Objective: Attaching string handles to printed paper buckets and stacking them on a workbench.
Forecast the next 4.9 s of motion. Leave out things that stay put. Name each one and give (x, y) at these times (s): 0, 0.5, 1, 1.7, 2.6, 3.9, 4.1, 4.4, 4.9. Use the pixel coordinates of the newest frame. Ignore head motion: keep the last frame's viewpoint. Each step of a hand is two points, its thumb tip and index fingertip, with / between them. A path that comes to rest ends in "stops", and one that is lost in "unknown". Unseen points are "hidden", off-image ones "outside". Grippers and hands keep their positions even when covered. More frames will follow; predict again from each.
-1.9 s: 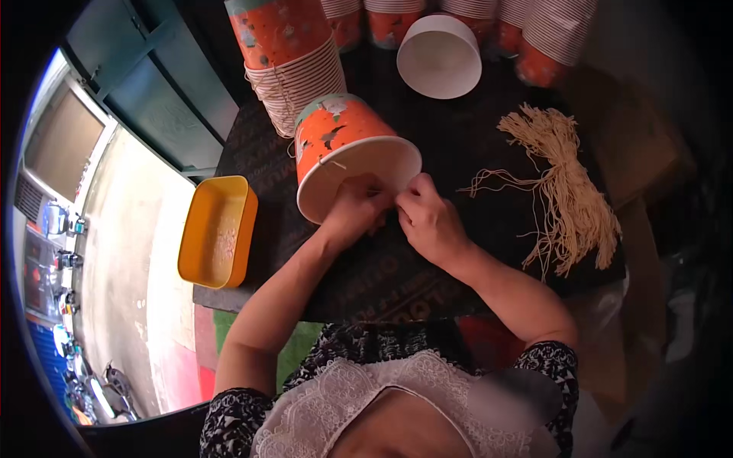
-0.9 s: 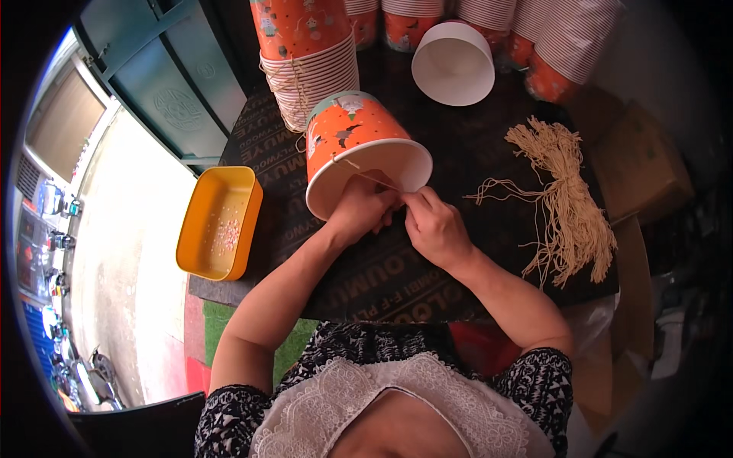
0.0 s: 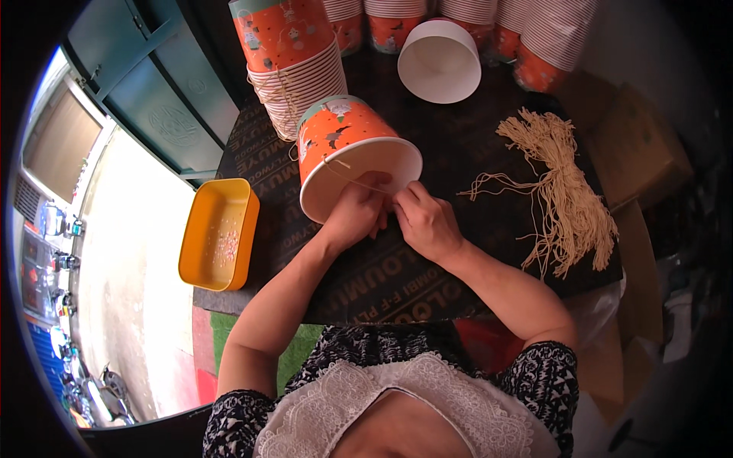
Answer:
left hand: (381, 193)/(390, 184) (380, 199)/(390, 185) (381, 209)/(383, 202) stops

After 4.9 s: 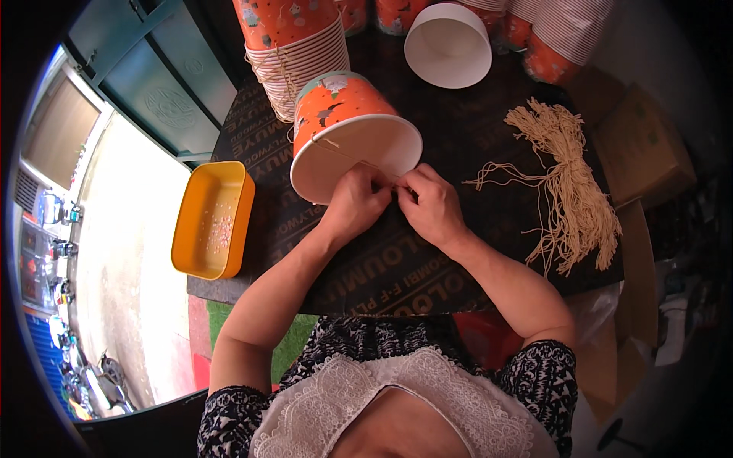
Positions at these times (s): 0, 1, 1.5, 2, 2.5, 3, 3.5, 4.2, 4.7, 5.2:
orange printed paper bucket: (350, 135) (351, 135) (351, 133) (352, 129) (360, 125) (388, 97) (328, 99) (257, 82) (315, 73) (302, 72)
beige string handle: (362, 163) (360, 162) (359, 162) (384, 190) (402, 195) (411, 173) (416, 166) (374, 212) (341, 209) (341, 209)
left hand: (383, 192)/(387, 189) (381, 183)/(383, 192) (379, 182)/(381, 187) (374, 178)/(377, 189) (382, 175)/(381, 179) (267, 165)/(279, 163) (276, 143)/(281, 91) (210, 124)/(219, 81) (309, 101)/(251, 62) (341, 115)/(202, 84)
right hand: (401, 190)/(401, 184) (404, 194)/(402, 187) (412, 199)/(407, 196) (410, 202)/(406, 200) (407, 149)/(411, 152) (456, 130)/(443, 119) (428, 114)/(436, 79) (386, 203)/(369, 199) (342, 199)/(339, 159) (337, 192)/(343, 197)

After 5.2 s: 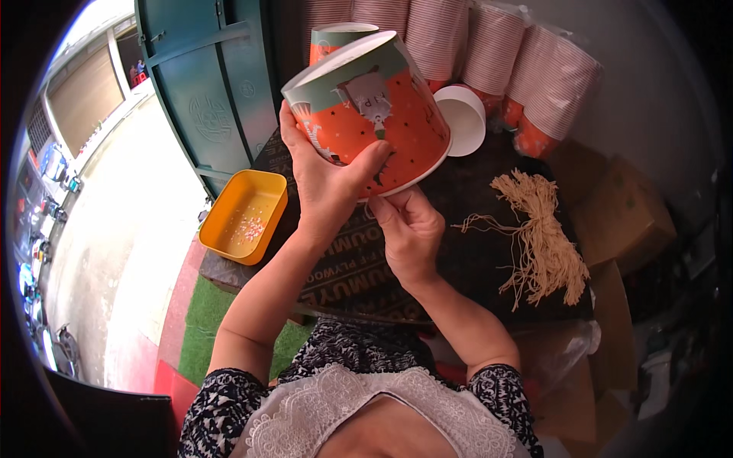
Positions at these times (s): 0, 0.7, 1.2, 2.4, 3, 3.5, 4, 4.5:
orange printed paper bucket: (369, 117) (244, 51) (246, 25) (338, 18) (342, 37) (339, 43) (341, 49) (340, 55)
beige string handle: (371, 211) (272, 125) (274, 72) (335, 70) (338, 90) (336, 98) (340, 105) (340, 111)
left hand: (389, 146)/(294, 102) (250, 61)/(200, 51) (252, 25)/(200, 35) (342, 23)/(303, 0) (349, 46)/(306, 10) (349, 54)/(307, 17) (351, 59)/(314, 23) (350, 67)/(303, 26)
right hand: (371, 198)/(374, 203) (422, 204)/(416, 199) (425, 213)/(421, 214) (412, 232)/(411, 234) stops

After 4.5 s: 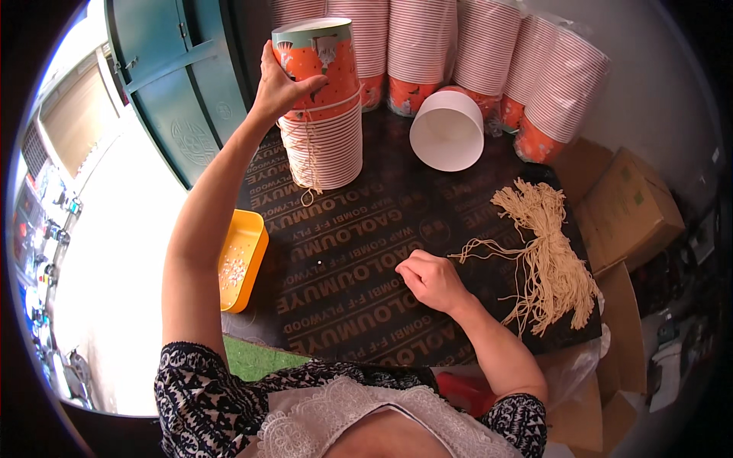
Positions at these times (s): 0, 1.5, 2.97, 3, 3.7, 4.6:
left hand: (325, 81)/(271, 40) (317, 10)/(318, 5) (392, 119)/(388, 117) (403, 147)/(397, 144) (376, 234)/(371, 233) (379, 245)/(372, 249)
right hand: (403, 269)/(404, 271) (400, 269)/(402, 271) (400, 268)/(402, 269) (401, 267)/(403, 269) (483, 170)/(484, 160) (480, 129)/(482, 126)

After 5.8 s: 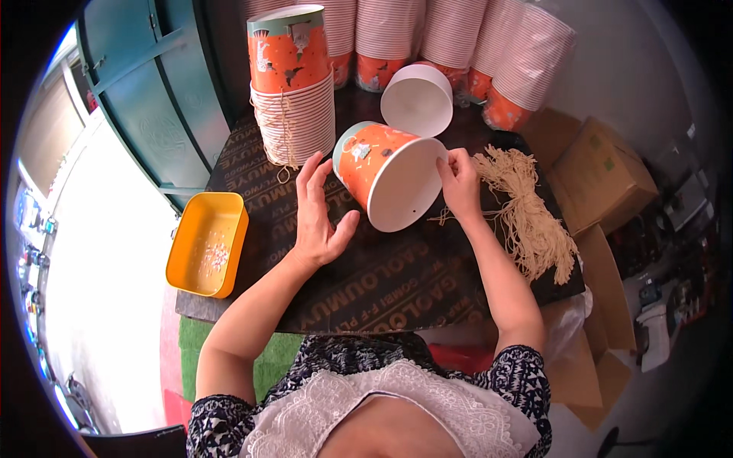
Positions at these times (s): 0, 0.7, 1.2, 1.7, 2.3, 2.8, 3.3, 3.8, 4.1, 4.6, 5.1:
orange printed paper bucket: (389, 174) (373, 177) (379, 176) (371, 175) (372, 166) (438, 144) stops
left hand: (356, 211)/(327, 161) (329, 193)/(309, 166) (334, 198)/(309, 168) (326, 198)/(312, 181) (334, 196)/(300, 172) (346, 208)/(341, 190) (370, 226)/(365, 224) (369, 227)/(363, 245) (367, 219)/(361, 250) (366, 220)/(360, 239) (367, 223)/(363, 231)
right hand: (439, 158)/(443, 160) (449, 201)/(444, 200) (457, 209)/(454, 204) (446, 210)/(450, 210) (390, 228)/(394, 230) (387, 219)/(390, 224) (389, 219)/(392, 224) (381, 226)/(378, 230) (375, 231)/(374, 235) (374, 230)/(376, 235) (377, 227)/(379, 230)

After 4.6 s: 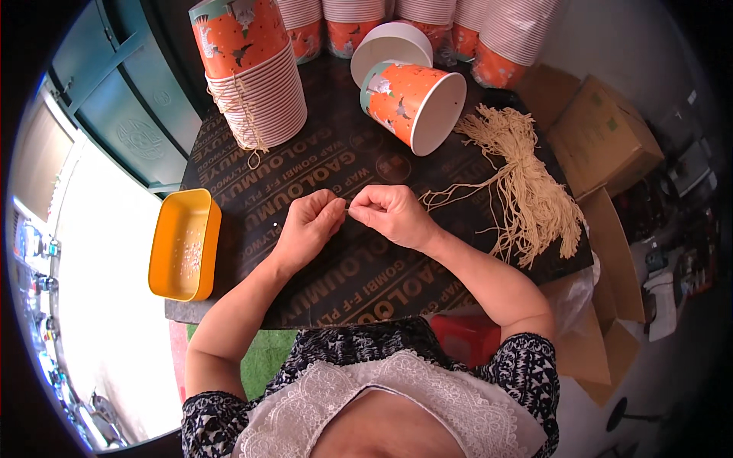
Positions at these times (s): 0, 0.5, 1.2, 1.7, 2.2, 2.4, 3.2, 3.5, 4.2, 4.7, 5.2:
orange printed paper bucket: (415, 105) (415, 105) (419, 102) (379, 119) (308, 170) (307, 177) (343, 174) (349, 169) (364, 163) (360, 169) (301, 181)
beige string handle: (424, 200) (426, 200) (408, 201) (449, 192) (433, 198) (437, 195) (454, 192) (449, 192) (440, 194) (437, 197) (417, 203)
left hand: (345, 200)/(339, 221) (346, 202)/(343, 212) (334, 193)/(334, 198) (313, 186)/(310, 177) (274, 167)/(259, 120) (309, 177)/(296, 127) (341, 211)/(324, 157) (344, 212)/(331, 162) (339, 216)/(330, 172) (349, 232)/(383, 198) (323, 212)/(310, 210)
right hand: (354, 210)/(357, 215) (358, 206)/(361, 209) (408, 154)/(413, 153) (386, 185)/(388, 185) (370, 225)/(369, 223) (374, 222)/(373, 222) (389, 172)/(384, 175) (381, 181)/(375, 185) (373, 188)/(363, 193) (362, 204)/(359, 213) (413, 155)/(411, 164)

